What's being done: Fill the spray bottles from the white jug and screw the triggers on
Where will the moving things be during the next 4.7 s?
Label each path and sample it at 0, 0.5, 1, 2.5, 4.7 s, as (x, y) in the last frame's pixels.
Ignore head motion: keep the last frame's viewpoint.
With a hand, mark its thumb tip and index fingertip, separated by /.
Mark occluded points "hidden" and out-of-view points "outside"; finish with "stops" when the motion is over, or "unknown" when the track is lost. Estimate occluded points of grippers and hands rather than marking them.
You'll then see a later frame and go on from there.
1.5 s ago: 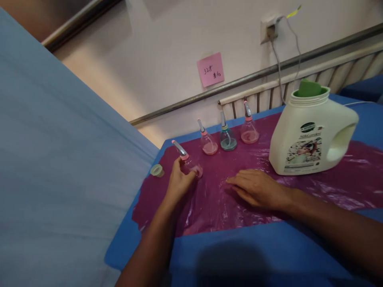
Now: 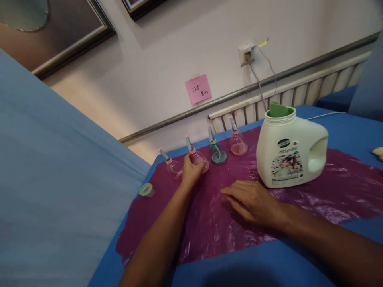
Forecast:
pink spray bottle: (210, 182) (218, 196) (210, 199) (215, 198) (224, 200)
pink and gray spray trigger: (201, 161) (207, 172) (206, 182) (212, 175) (144, 251)
right hand: (229, 199)/(221, 196) (227, 210)/(219, 177) (220, 214)/(211, 184) (226, 214)/(218, 178) (149, 240)/(150, 242)

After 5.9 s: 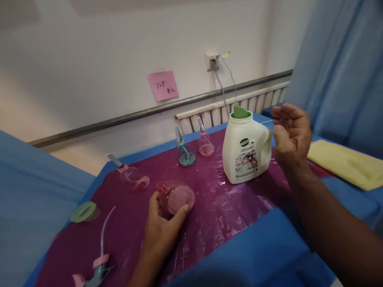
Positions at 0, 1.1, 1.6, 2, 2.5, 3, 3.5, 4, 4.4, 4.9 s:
pink spray bottle: (177, 199) (158, 207) (150, 197) (155, 194) (157, 194) (162, 194) (163, 191) (166, 188) (167, 184) (171, 181)
white jug with green spout: (246, 149) (238, 151) (227, 161) (229, 162) (230, 164) stops
left hand: (184, 201)/(165, 189) (165, 215)/(145, 190) (159, 208)/(144, 182) (163, 204)/(150, 179) (160, 208)/(154, 178) (156, 212)/(162, 180) (155, 209)/(164, 177) (153, 204)/(165, 173) (151, 200)/(167, 170) (150, 191)/(172, 166)
right hand: (273, 126)/(280, 107) (245, 135)/(247, 136) (230, 140)/(233, 142) (229, 142)/(232, 143) (224, 146)/(228, 144) (222, 148)/(227, 147) (222, 148)/(226, 148) stops

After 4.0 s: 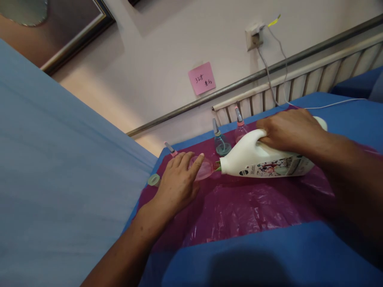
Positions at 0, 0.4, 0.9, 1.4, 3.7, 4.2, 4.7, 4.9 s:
pink spray bottle: (203, 168) (205, 165) (207, 163) (212, 159) (224, 179) (221, 182) (220, 178) (219, 177)
pink and gray spray trigger: (162, 224) (162, 224) (162, 224) (162, 224) (162, 224) (166, 228) (151, 141) (180, 123)
left hand: (194, 179)/(203, 156) (193, 176)/(204, 153) (192, 168)/(208, 151) (196, 162)/(216, 149) (228, 188)/(215, 170) (192, 183)/(192, 185) unknown

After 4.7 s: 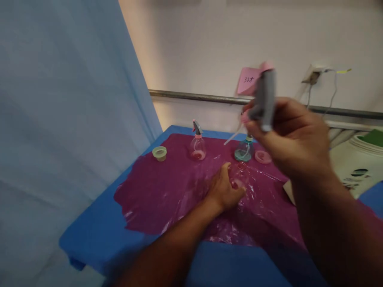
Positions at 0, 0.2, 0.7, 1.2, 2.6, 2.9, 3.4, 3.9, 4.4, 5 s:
pink spray bottle: (240, 178) (242, 176) (248, 175) (259, 179) (264, 180) (263, 179) stops
pink and gray spray trigger: (262, 97) (321, 94) (252, 148) (263, 149) (263, 154) (262, 152) (259, 151) (259, 152) (262, 152) (263, 153)
right hand: (243, 129)/(247, 114) (287, 124)/(298, 106) (250, 160)/(246, 147) (262, 161)/(254, 154) (251, 171)/(250, 153) (254, 168)/(250, 149) (252, 165)/(253, 150) (255, 164)/(256, 147) stops

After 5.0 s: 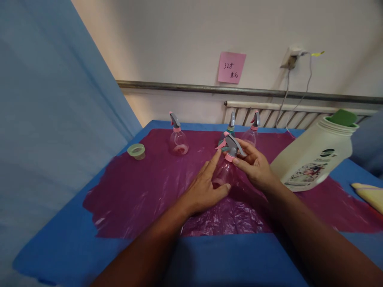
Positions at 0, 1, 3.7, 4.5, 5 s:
pink spray bottle: (226, 175) (221, 164) (200, 143) stops
pink and gray spray trigger: (232, 146) (226, 135) (201, 122) stops
teal spray bottle: (225, 140) (225, 140) (225, 141) (223, 167) (225, 170)
green and gray spray trigger: (232, 120) (232, 120) (231, 118) (232, 142) (232, 150)
left hand: (227, 186)/(219, 148) (211, 167)/(203, 185) (226, 138)/(230, 169) (233, 176)/(219, 153) (235, 179)/(227, 164)
right hand: (232, 159)/(231, 140) (220, 146)/(224, 139) (225, 130)/(232, 121) (222, 155)/(227, 150) (228, 164)/(236, 148)

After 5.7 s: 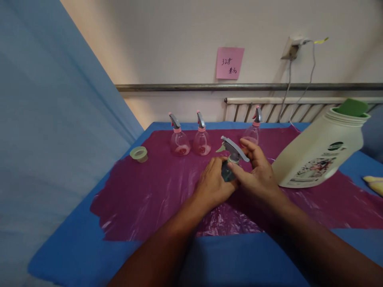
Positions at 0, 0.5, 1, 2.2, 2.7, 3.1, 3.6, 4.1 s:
teal spray bottle: (229, 171) (230, 171) (230, 172) hidden (234, 173) (228, 171) (226, 169) (224, 160)
green and gray spray trigger: (233, 150) (233, 152) (232, 158) (164, 193) (158, 204) (162, 193) stops
white jug with green spout: (321, 147) (321, 147) (321, 147) (321, 147) (321, 147) (321, 147) (300, 150) (298, 152)
right hand: (231, 165)/(240, 140) (232, 161)/(240, 139) (232, 164)/(237, 141) (168, 185)/(164, 190) (156, 194)/(152, 197) (309, 136)/(318, 116) (330, 144)/(338, 136) (323, 147)/(320, 149)

